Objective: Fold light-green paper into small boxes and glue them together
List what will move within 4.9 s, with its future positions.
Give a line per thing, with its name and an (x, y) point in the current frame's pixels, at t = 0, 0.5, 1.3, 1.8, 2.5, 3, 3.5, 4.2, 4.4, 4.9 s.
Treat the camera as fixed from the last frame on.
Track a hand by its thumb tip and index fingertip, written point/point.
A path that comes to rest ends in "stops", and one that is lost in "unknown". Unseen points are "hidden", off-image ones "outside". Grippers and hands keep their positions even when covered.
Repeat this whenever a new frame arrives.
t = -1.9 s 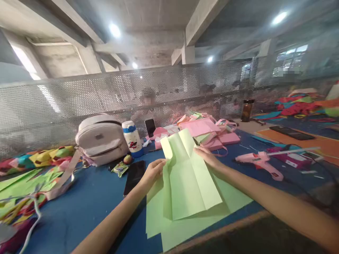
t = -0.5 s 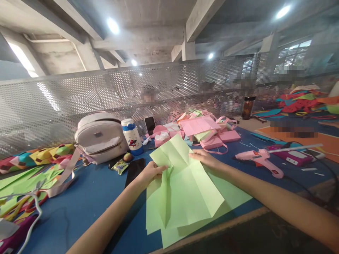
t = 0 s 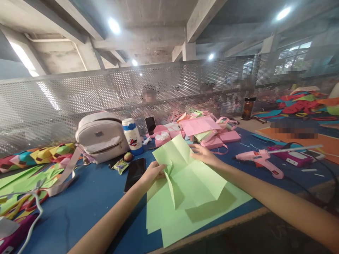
creased light-green paper sheet: (189, 176) (191, 184) (186, 179) (186, 181) (189, 183) (186, 179) (187, 173) (190, 175) (190, 175) (189, 180)
left hand: (171, 165)/(171, 165) (173, 167)/(174, 165) (172, 163)/(171, 147) (175, 167)/(172, 152) (171, 160)/(173, 167) (167, 159)/(167, 168) (170, 161)/(174, 156) (171, 167)/(177, 159) stops
right hand: (189, 154)/(186, 147) (178, 171)/(172, 169) (173, 155)/(176, 158) (172, 155)/(176, 159) (171, 164)/(177, 168) (171, 170)/(176, 171) (171, 161)/(178, 169) (172, 162)/(181, 169) (172, 163)/(176, 170) (170, 162)/(173, 171)

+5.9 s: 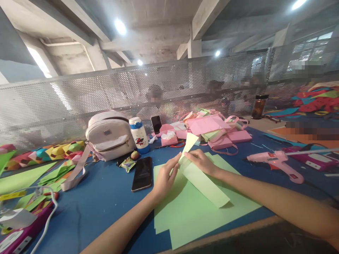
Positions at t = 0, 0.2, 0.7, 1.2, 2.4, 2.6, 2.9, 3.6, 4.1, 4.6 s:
creased light-green paper sheet: (201, 179) (202, 179) (200, 179) (199, 179) (200, 179) (200, 179) (201, 179) (201, 178) (187, 148) (181, 160)
left hand: (179, 164)/(185, 155) (180, 165)/(186, 156) (181, 164)/(183, 154) (179, 162)/(183, 158) (179, 166)/(182, 171) (179, 166)/(182, 172) (180, 167)/(185, 164) (181, 166)/(188, 165) (225, 228)/(244, 214) (181, 178)/(190, 164)
right hand: (183, 152)/(190, 164) (183, 153)/(190, 165) (182, 155)/(192, 165) (182, 157)/(184, 166) (180, 162)/(178, 160) (180, 161)/(181, 162) (181, 158)/(183, 161) (181, 157)/(183, 161) (191, 127)/(193, 129) unknown

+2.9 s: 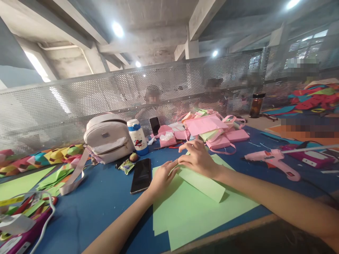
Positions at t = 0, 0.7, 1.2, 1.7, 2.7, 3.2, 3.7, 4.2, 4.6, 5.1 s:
creased light-green paper sheet: (199, 180) (199, 179) (184, 149) (179, 161) (176, 185) (176, 187) (177, 187) (177, 187) (177, 186) (180, 190)
left hand: (178, 168)/(183, 165) (179, 167)/(186, 166) (221, 228)/(239, 214) (178, 179)/(188, 165) (181, 186)/(190, 180) (183, 186)/(191, 179) (182, 188)/(190, 183) (180, 191)/(191, 186) (177, 202)/(190, 194) (152, 204)/(164, 201)
right hand: (179, 159)/(180, 162) (179, 158)/(181, 162) (188, 128)/(190, 130) unknown

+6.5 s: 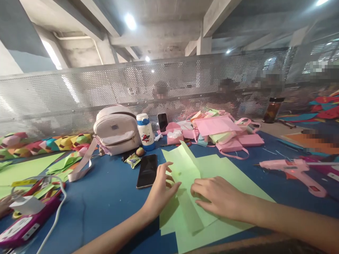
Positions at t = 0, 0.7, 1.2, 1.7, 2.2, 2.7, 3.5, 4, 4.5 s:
creased light-green paper sheet: (188, 187) (188, 185) (193, 169) (191, 171) (191, 170) (191, 168) (188, 186) (194, 189) (198, 177)
left hand: (177, 181)/(174, 166) (175, 171)/(173, 158) (184, 166)/(182, 159) (174, 161)/(173, 159) (176, 175)/(176, 171) (175, 177)/(177, 164) unknown
right hand: (197, 200)/(197, 198) (212, 162)/(208, 168) (215, 155)/(208, 161) (214, 158)/(215, 142) (205, 177)/(211, 181) (205, 185)/(207, 187) (193, 172)/(184, 160) (187, 173)/(184, 175) (201, 152)/(204, 156)

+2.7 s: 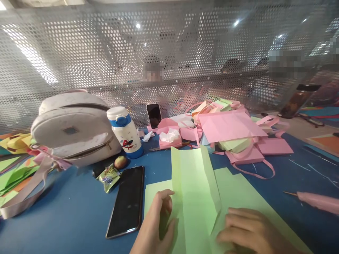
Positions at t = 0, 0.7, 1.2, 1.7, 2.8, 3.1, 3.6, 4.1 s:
creased light-green paper sheet: (195, 205) outside (202, 250) (208, 227) (197, 228) (196, 226) (196, 224) (195, 229)
right hand: outside/(223, 249) (200, 219)/(185, 193) (189, 213)/(184, 214) (213, 179)/(216, 183) (206, 209)/(206, 208) unknown

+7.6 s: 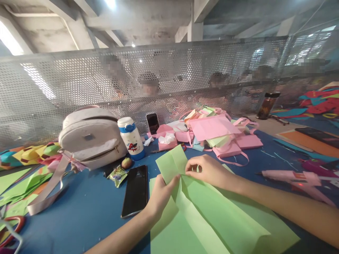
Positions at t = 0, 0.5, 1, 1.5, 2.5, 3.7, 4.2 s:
creased light-green paper sheet: (204, 208) (204, 208) (194, 208) (177, 213) (173, 210) (172, 205) (193, 195)
left hand: (183, 172)/(184, 170) (183, 173)/(182, 169) (181, 168)/(180, 167) (188, 189)/(188, 187) (188, 192)/(189, 190) unknown
right hand: (187, 173)/(187, 175) (186, 173)/(187, 175) (190, 167)/(184, 168) (191, 198)/(194, 205) (192, 202)/(192, 207) (200, 204)/(192, 204) (201, 166)/(195, 174)

